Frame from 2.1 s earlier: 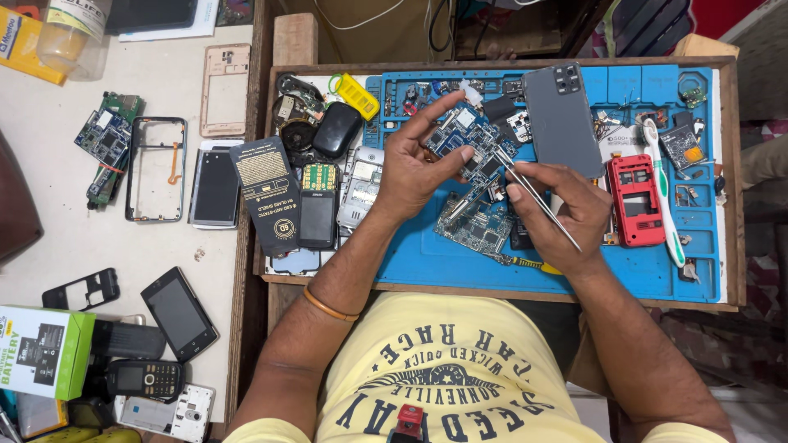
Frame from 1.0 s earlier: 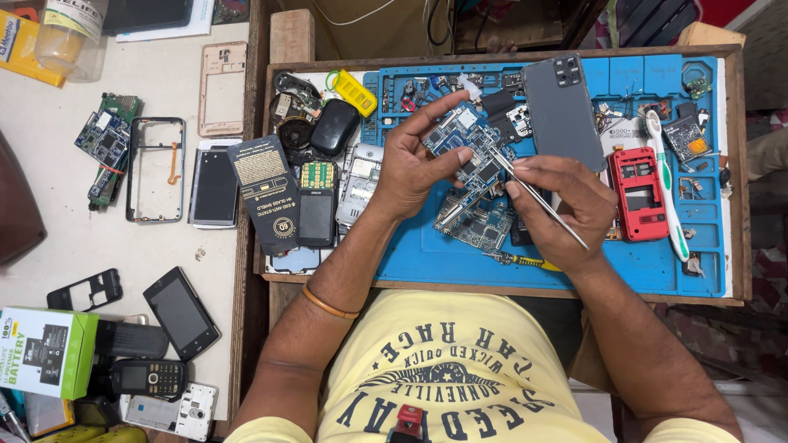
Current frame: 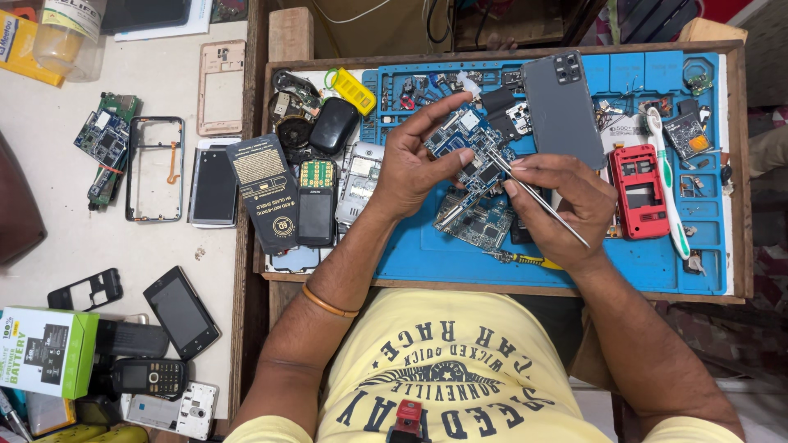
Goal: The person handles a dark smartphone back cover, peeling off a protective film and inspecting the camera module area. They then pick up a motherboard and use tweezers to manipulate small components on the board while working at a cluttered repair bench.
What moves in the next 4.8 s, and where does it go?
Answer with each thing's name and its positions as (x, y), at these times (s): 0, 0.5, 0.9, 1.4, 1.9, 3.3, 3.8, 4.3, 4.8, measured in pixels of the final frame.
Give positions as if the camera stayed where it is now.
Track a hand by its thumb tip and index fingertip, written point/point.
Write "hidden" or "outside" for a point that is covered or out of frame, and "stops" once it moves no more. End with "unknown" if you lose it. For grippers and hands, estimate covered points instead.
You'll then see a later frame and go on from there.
blue circuit board with metal connector: (470, 148) (471, 150) (472, 153) (467, 161) (462, 150) (466, 154) (465, 151) (481, 171) (488, 168)
metal tweezers: (540, 201) (541, 203) (543, 202) (542, 207) (549, 197) (558, 191) (564, 192) (549, 190) (543, 210)
left hand: (470, 156)/(466, 97) (472, 158)/(470, 98) (473, 161)/(471, 100) (471, 161)/(480, 112) (454, 144)/(460, 94) (456, 152)/(457, 118) (450, 151)/(447, 119) (462, 174)/(445, 150) (477, 187)/(474, 133)
right hand: (511, 185)/(518, 173) (510, 186)/(521, 179) (510, 187)/(519, 180) (510, 194)/(516, 187) (520, 181)/(529, 176) (529, 184)/(542, 177) (533, 183)/(546, 175) (513, 190)/(542, 145) (506, 191)/(530, 157)

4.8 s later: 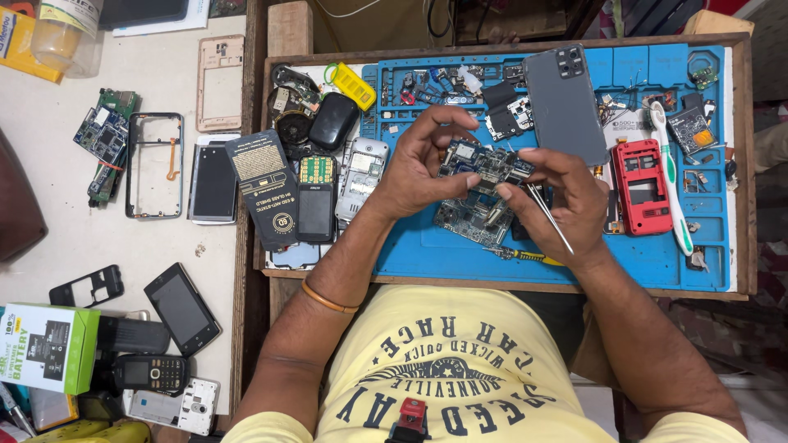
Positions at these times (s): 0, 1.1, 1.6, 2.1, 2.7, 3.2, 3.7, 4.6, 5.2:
blue circuit board with metal connector: (486, 165) (492, 170) (510, 155) (507, 161) (500, 169) stops
metal tweezers: (542, 207) (560, 189) (585, 180) (578, 181) (574, 185) (581, 180) stops
left hand: (475, 184)/(471, 130) (485, 172)/(475, 138) (487, 216)/(495, 120) (490, 207)/(493, 124) (492, 208)/(490, 134) (494, 209)/(492, 135) (494, 203)/(489, 124) (491, 207)/(482, 133) (489, 211)/(485, 137)
right hand: (505, 188)/(528, 153) (520, 172)/(532, 136) (546, 150)/(556, 117) (538, 156)/(547, 125) (529, 163)/(538, 132) (536, 164)/(542, 134) (536, 160)/(543, 128) (536, 162)/(544, 129) (535, 167)/(542, 134)

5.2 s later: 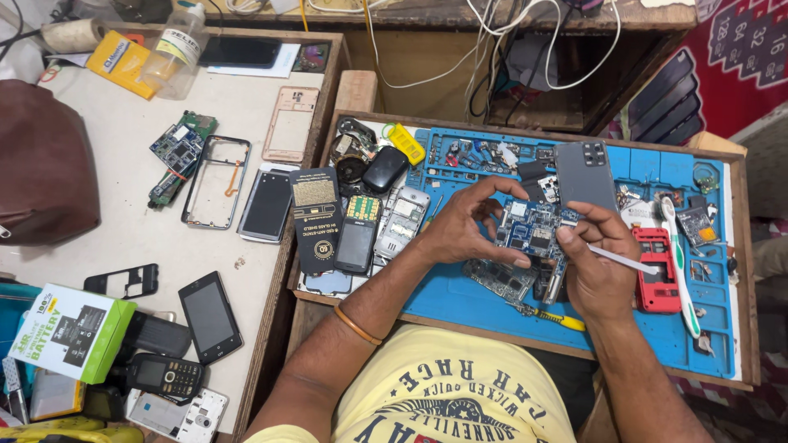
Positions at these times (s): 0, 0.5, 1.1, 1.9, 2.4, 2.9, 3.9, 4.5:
blue circuit board with metal connector: (537, 229) (541, 228) (537, 232) (537, 232) (534, 236) (535, 232) (540, 206) (538, 207)
metal tweezers: (607, 255) (609, 255) (609, 258) (599, 270) (600, 268) (601, 264) (601, 261) (582, 267)
left hand: (522, 264)/(524, 201) (525, 264)/(530, 198) (523, 268)/(528, 203) (519, 263)/(528, 198) (523, 268)/(525, 206) (524, 266)/(524, 202) (512, 230)/(509, 171) (503, 202)/(503, 193)
right hand: (564, 233)/(573, 207) (567, 234)/(579, 206) (564, 237)/(576, 209) (559, 245)/(579, 214) (558, 246)/(572, 217) (563, 242)/(571, 211) (564, 233)/(566, 214) (551, 243)/(561, 225)

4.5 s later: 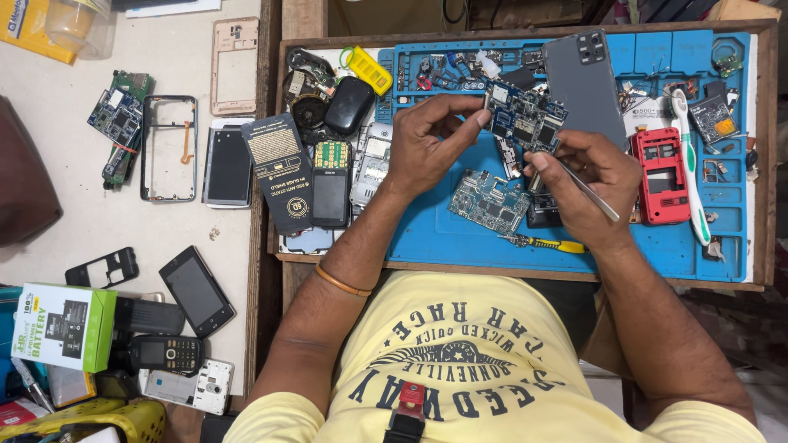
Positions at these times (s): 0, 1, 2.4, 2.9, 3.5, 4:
metal tweezers: (577, 183) (595, 176) (597, 176) (596, 178) (578, 182) (582, 182)
left hand: (484, 118)/(482, 107) (473, 125)/(479, 131) (476, 116)/(481, 118) (475, 114)/(482, 111) (469, 105)/(485, 106) (477, 116)/(487, 112)
right hand: (541, 160)/(553, 137) (553, 146)/(548, 127) (562, 142)/(546, 134) (561, 145)/(544, 134) (543, 154)/(559, 113) (544, 156)/(564, 120)

